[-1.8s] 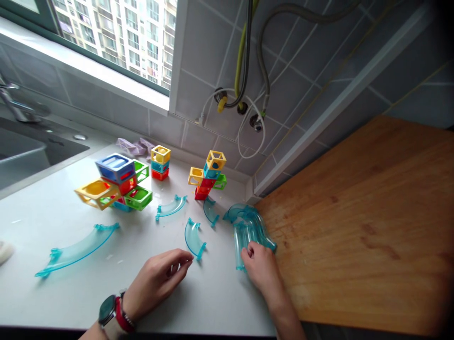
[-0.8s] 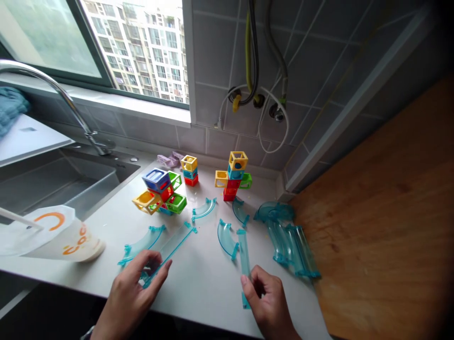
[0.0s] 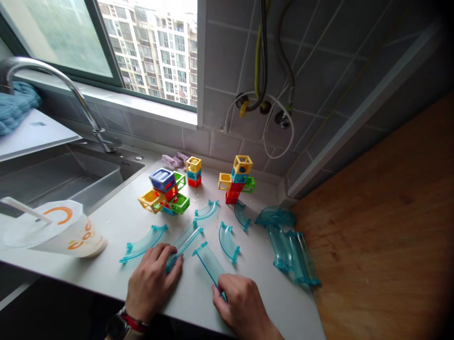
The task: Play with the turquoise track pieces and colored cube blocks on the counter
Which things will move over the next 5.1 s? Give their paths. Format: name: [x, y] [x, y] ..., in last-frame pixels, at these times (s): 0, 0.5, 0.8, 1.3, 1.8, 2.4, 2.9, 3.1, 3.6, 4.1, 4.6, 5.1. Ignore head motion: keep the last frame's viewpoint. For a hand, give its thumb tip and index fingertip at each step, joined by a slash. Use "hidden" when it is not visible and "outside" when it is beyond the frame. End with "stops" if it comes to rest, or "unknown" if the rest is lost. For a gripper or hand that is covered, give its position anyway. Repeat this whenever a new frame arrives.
straight turquoise track: [212, 267] [200, 251] stops
wavy turquoise track: hidden hidden hidden [282, 246] [281, 252] [238, 290] [230, 275] [235, 271] [210, 282] [208, 214] [210, 210] [212, 213]
wavy turquoise track: hidden hidden hidden [283, 244] [284, 251] [246, 294] [239, 278] [249, 264] [246, 233] stops
left hand: [181, 257]/[176, 255] [180, 257]/[173, 244] [178, 258]/[173, 243] [175, 261]/[174, 247] [169, 264]/[169, 259] [255, 324]/[243, 286] [246, 301]/[235, 284] [245, 287]/[235, 285] [218, 291]/[208, 296] [215, 229]/[207, 229] [219, 206]/[214, 201] [223, 205]/[212, 203]
right hand: [220, 286]/[222, 298] [205, 267]/[207, 275] [218, 273]/[222, 278] [281, 252]/[286, 255] [285, 259]/[284, 269] [255, 333]/outside [248, 298]/[253, 313] [255, 280]/[254, 292] [253, 244]/[251, 251] [256, 235]/[254, 241] [255, 238]/[252, 246] [253, 239]/[251, 247]

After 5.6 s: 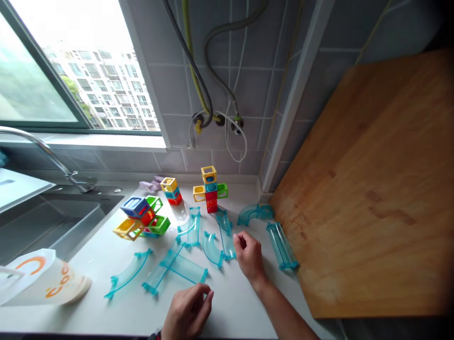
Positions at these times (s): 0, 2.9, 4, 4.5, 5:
curved turquoise track: [254, 212] [165, 300] [182, 231] [204, 227] [209, 235]
curved turquoise track: [254, 213] [221, 244] [212, 248] stops
left hand: [211, 296]/[211, 302] [157, 303]/[159, 286] [179, 228]/[184, 214] [201, 223]/[205, 212] [214, 226]/[217, 214]
right hand: [236, 236]/[236, 245] [223, 261]/[219, 260] [247, 263]/[241, 262] [247, 264]/[240, 263] [245, 266]/[238, 266]

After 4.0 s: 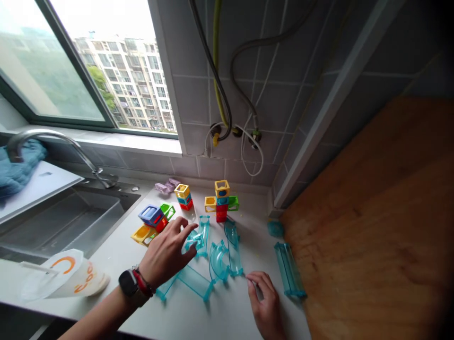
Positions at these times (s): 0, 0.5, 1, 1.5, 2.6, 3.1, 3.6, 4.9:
curved turquoise track: [193, 242] [214, 238] [218, 246] [218, 248] stops
straight turquoise track: [289, 270] [289, 270] [289, 270] [289, 270] [289, 270] [286, 267] [257, 276] [265, 259]
straight turquoise track: [290, 272] [290, 272] [290, 272] [290, 272] [290, 272] [286, 268] [258, 277] [211, 313]
left hand: [191, 243]/[196, 228] [212, 237]/[216, 225] [223, 240]/[227, 227] [226, 238]/[228, 225] unknown
right hand: [253, 284]/[247, 282] [253, 285]/[246, 283] [251, 286]/[243, 284] [250, 286]/[243, 285] [255, 279]/[249, 276] [280, 262]/[285, 271] [253, 268]/[268, 286] [228, 300]/[230, 322]

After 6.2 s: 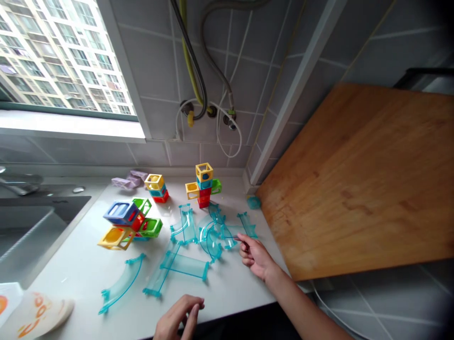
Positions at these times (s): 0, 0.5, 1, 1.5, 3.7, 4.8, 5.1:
right hand: [238, 235]/[238, 240] [240, 236]/[241, 247] [235, 264]/[243, 278] [236, 270]/[245, 281] [244, 208]/[237, 212] unknown

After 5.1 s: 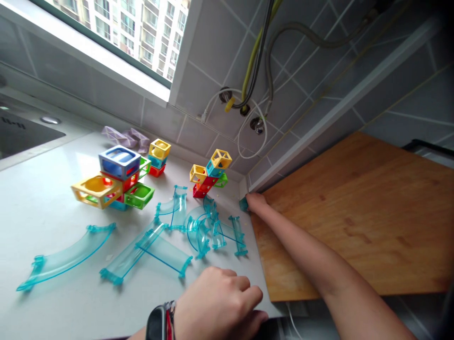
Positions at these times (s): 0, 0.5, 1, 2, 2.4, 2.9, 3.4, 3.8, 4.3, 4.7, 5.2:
small turquoise square piece: hidden [245, 206] [244, 205] [232, 206] [231, 206] [231, 206] [241, 199] [243, 202] [242, 205] stops
left hand: [261, 314]/[249, 312] [262, 306]/[250, 302] [255, 295]/[246, 293] [250, 285]/[242, 283] [256, 280]/[248, 277] [256, 276]/[249, 273] [256, 293]/[247, 288] [254, 295]/[245, 290] [252, 298]/[243, 291] [252, 295]/[242, 289] [257, 293]/[247, 292]

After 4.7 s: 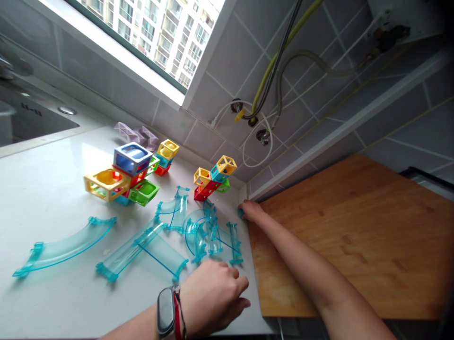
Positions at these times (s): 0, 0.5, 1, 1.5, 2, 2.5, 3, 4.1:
yellow cube block: [226, 165] [226, 165] [226, 165] [227, 167] [234, 165] [231, 171] [213, 183] [206, 193]
red and blue cube tower with yellow and green sides: [211, 183] [211, 183] [211, 183] [211, 183] [211, 183] [196, 211] [198, 215] [195, 211]
left hand: [247, 305]/[237, 298] [252, 303]/[242, 301] [239, 266]/[233, 265] [233, 260]/[228, 261] [234, 263]/[229, 263] [223, 246]/[221, 239] [187, 214]/[196, 210] [188, 206]/[187, 203]
right hand: [241, 215]/[241, 209] [239, 215]/[240, 208] [239, 178]/[236, 167] [224, 173]/[225, 165] [226, 170]/[233, 165] [224, 176]/[234, 173] [209, 186]/[217, 182] [202, 196]/[207, 192]

